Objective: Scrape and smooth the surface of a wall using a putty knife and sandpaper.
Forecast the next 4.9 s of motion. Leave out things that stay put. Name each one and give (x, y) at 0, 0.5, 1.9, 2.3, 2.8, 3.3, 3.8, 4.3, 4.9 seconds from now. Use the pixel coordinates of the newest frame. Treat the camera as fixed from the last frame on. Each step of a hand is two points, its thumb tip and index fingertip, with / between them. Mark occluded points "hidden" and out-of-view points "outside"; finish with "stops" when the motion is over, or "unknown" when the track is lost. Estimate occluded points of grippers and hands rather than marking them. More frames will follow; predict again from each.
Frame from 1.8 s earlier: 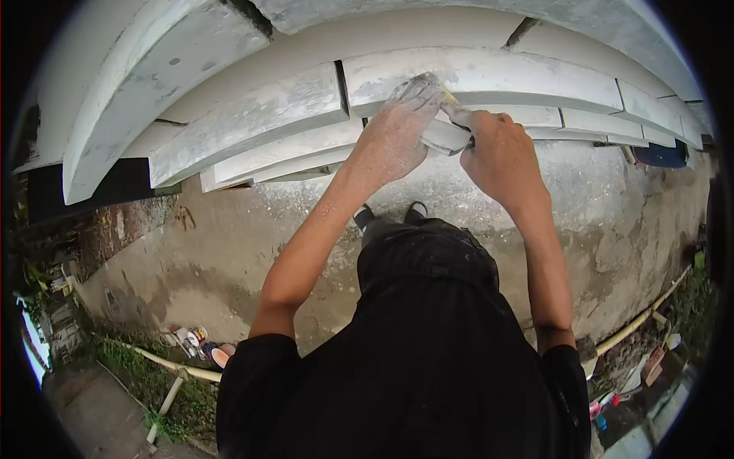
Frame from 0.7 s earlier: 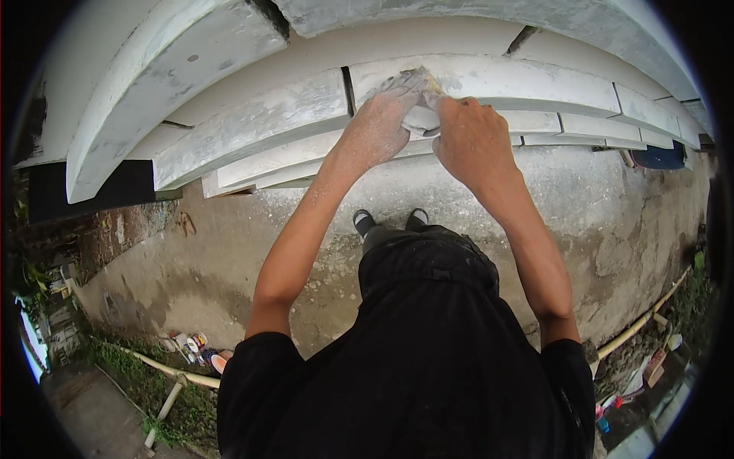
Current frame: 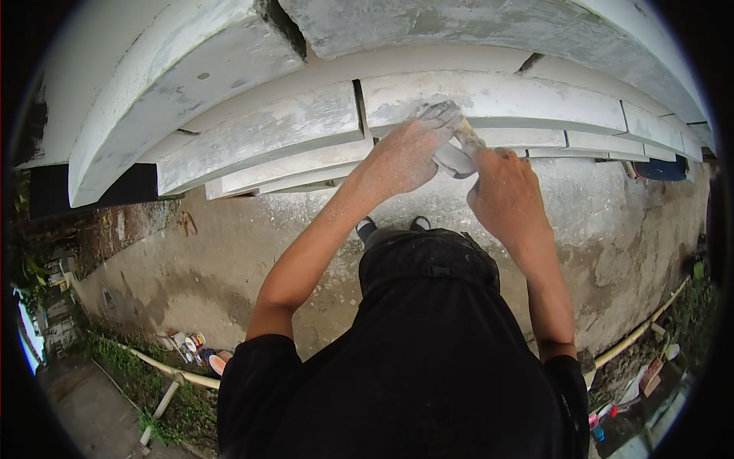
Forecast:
putty knife with dark handle: (469, 135) (467, 117) (481, 112) (489, 121) (492, 112) (488, 121) (502, 151) (529, 121) (497, 116)
folded sandpaper: (454, 160) (454, 136) (473, 132) (478, 134) (481, 126) (477, 137) (485, 172) (518, 176) (499, 169)
left hand: (426, 154)/(453, 121) (428, 150)/(446, 126) (449, 132)/(455, 124) (452, 133)/(457, 126) (466, 125)/(468, 119) (471, 135)/(477, 121) (461, 169)/(483, 126) (485, 167)/(504, 120) (465, 165)/(474, 114)
right hand: (483, 186)/(480, 163) (484, 164)/(484, 156) (496, 155)/(496, 142) (500, 158)/(501, 147) (504, 153)/(505, 141) (499, 159)/(500, 148) (508, 188)/(510, 166) (561, 136)/(567, 129) (522, 134)/(526, 119)

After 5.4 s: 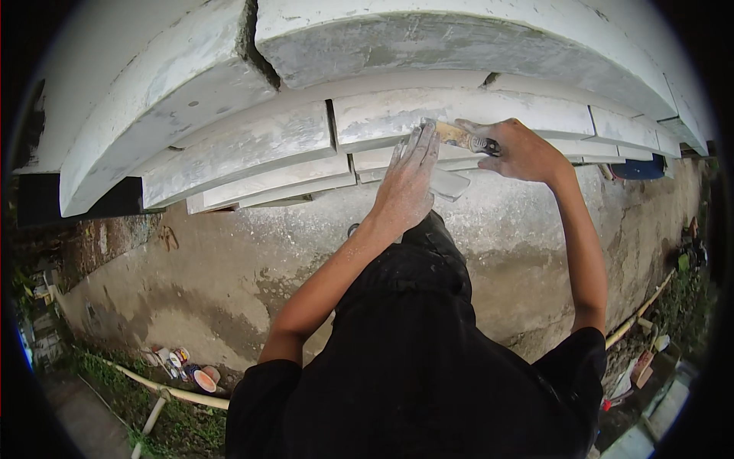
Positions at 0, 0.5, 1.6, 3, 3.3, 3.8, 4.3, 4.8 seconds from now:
putty knife with dark handle: (461, 137) (510, 137) (480, 125) (462, 122) (477, 120) (448, 122) (476, 121) (431, 118)
folded sandpaper: (447, 184) (507, 181) (495, 151) (472, 148) (488, 151) (460, 150) (482, 156) (440, 149)
left hand: (418, 188)/(434, 134) (484, 185)/(484, 136) (468, 164)/(452, 124) (448, 167)/(428, 121) (462, 169)/(446, 122) (435, 170)/(415, 124) (453, 168)/(444, 120) (411, 164)/(398, 120)
right hand: (486, 169)/(462, 127) (534, 158)/(531, 144) (513, 138)/(501, 126) (492, 126)/(482, 118) (506, 124)/(499, 116) (477, 126)/(471, 120) (500, 129)/(492, 119) (455, 124)/(448, 113)

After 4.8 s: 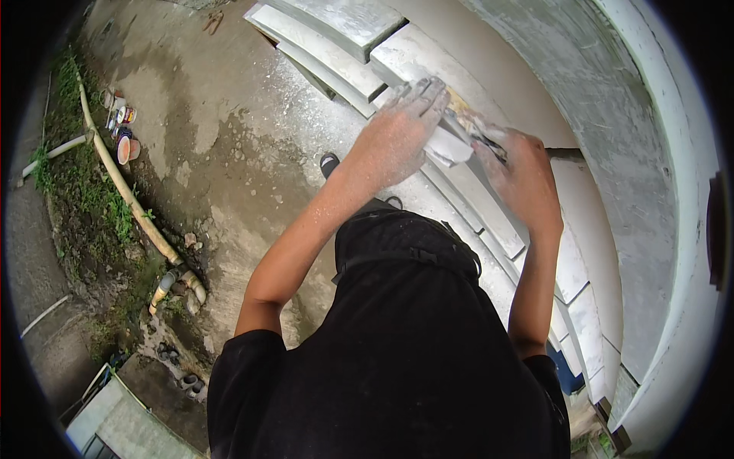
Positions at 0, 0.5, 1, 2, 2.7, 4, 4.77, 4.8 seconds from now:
putty knife with dark handle: (469, 118) (517, 162) (442, 57) (473, 92) (465, 80) (473, 85) (465, 87) (470, 91)
folded sandpaper: (447, 148) (501, 186) (424, 76) (458, 117) (447, 100) (469, 114) (458, 110) (462, 113)
left hand: (411, 132)/(443, 89) (476, 167)/(503, 136) (390, 75)/(421, 38) (434, 99)/(450, 71) (410, 96)/(440, 59) (438, 117)/(461, 75) (423, 106)/(438, 74) (427, 108)/(444, 74)
right hand: (482, 144)/(487, 133) (524, 189)/(529, 181) (453, 76)/(463, 69) (481, 115)/(488, 108) (472, 101)/(482, 101) (490, 115)/(490, 101) (474, 116)/(471, 94) (480, 119)/(477, 98)

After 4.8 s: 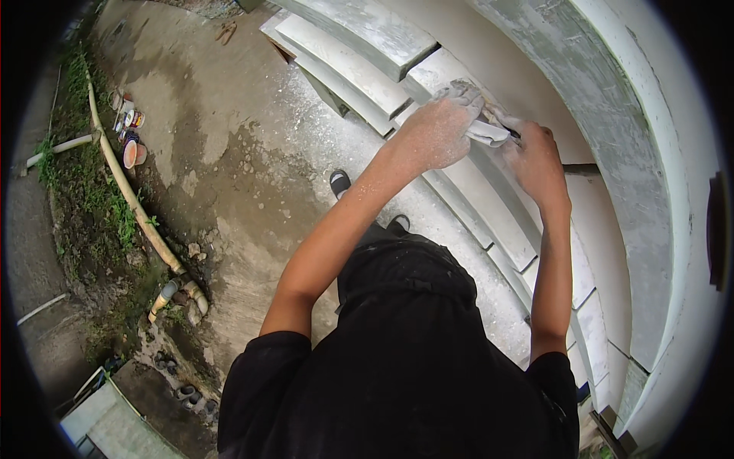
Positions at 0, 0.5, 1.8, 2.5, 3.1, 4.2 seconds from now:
putty knife with dark handle: (493, 114) (497, 110) (513, 163) (515, 162) (524, 175) (517, 169)
folded sandpaper: (486, 133) (489, 136) (513, 104) (516, 104) (524, 120) (518, 108)
left hand: (456, 128)/(471, 97) (465, 141)/(474, 104) (506, 130)/(500, 113) (507, 138)/(501, 120) (514, 144)/(508, 128) (506, 128)/(499, 119)
right hand: (502, 140)/(499, 120) (511, 144)/(515, 125) (506, 161)/(510, 129) (507, 167)/(511, 143) (513, 171)/(520, 152) (504, 163)/(512, 139)

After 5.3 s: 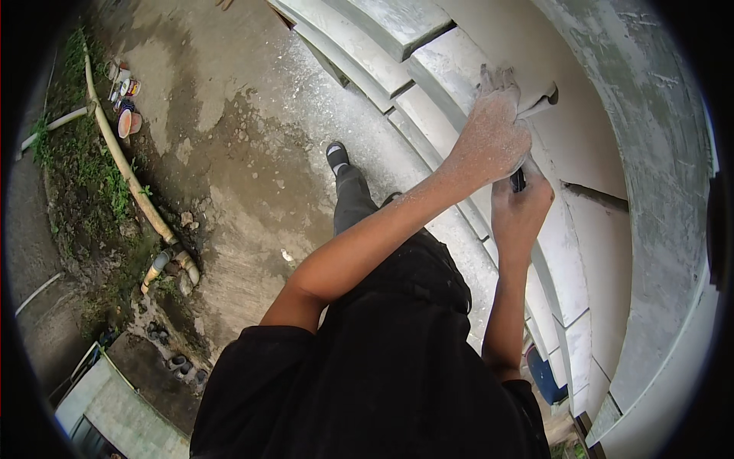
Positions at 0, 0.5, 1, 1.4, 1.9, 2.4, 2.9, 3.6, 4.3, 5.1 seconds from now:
putty knife with dark handle: (517, 178) (522, 172) (534, 154) (510, 106) (518, 135) (490, 100) (489, 99) (498, 83) (497, 80) (507, 105)
folded sandpaper: (538, 102) (541, 103) (492, 110) (499, 148) (432, 115) (429, 133) (425, 142) (466, 131) (454, 98) (494, 156)
left hand: (518, 124)/(508, 108) (514, 116)/(506, 92) (476, 137)/(489, 90) (467, 146)/(492, 90) (413, 126)/(421, 67) (404, 140)/(417, 83) (401, 149)/(413, 92) (437, 132)/(453, 73) (423, 106)/(446, 52) (465, 156)/(489, 102)
right hand: (506, 165)/(518, 135) (503, 159)/(516, 131) (528, 173)/(539, 152) (521, 147)/(515, 116) (535, 182)/(533, 153) (511, 140)/(508, 119) (510, 143)/(510, 127) (516, 123)/(522, 114) (513, 115)/(519, 105) (514, 141)/(519, 131)

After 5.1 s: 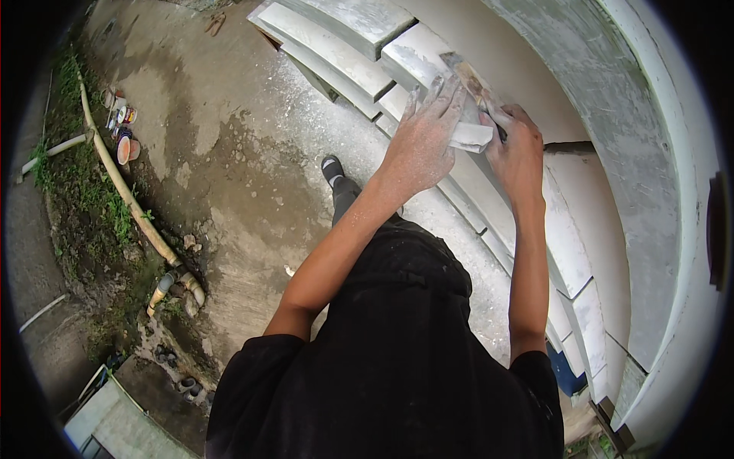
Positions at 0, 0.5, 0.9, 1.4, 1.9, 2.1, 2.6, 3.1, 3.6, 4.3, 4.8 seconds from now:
putty knife with dark handle: (476, 90) (502, 123) (507, 140) (536, 202) (532, 198) (531, 188) (540, 197) (538, 192) (537, 187) (524, 160) (515, 138)
folded sandpaper: (470, 137) (397, 119) (480, 148) (534, 181) (537, 161) (540, 153) (549, 167) (545, 161) (542, 155) (524, 122) (511, 94)
left hand: (444, 141)/(458, 88) (379, 136)/(379, 79) (449, 151)/(474, 93) (515, 185)/(531, 138) (521, 171)/(531, 126) (521, 171)/(523, 119) (535, 174)/(536, 127) (526, 176)/(544, 143) (524, 174)/(534, 120) (511, 145)/(527, 116) (499, 118)/(499, 77)
right hand: (487, 121)/(491, 112) (511, 152)/(515, 138) (511, 177)/(520, 149) (527, 198)/(534, 188) (525, 195)/(532, 179) (525, 184)/(533, 167) (531, 192)/(538, 174) (530, 192)/(536, 174) (531, 183)/(538, 163) (516, 156)/(523, 134) (509, 136)/(513, 110)

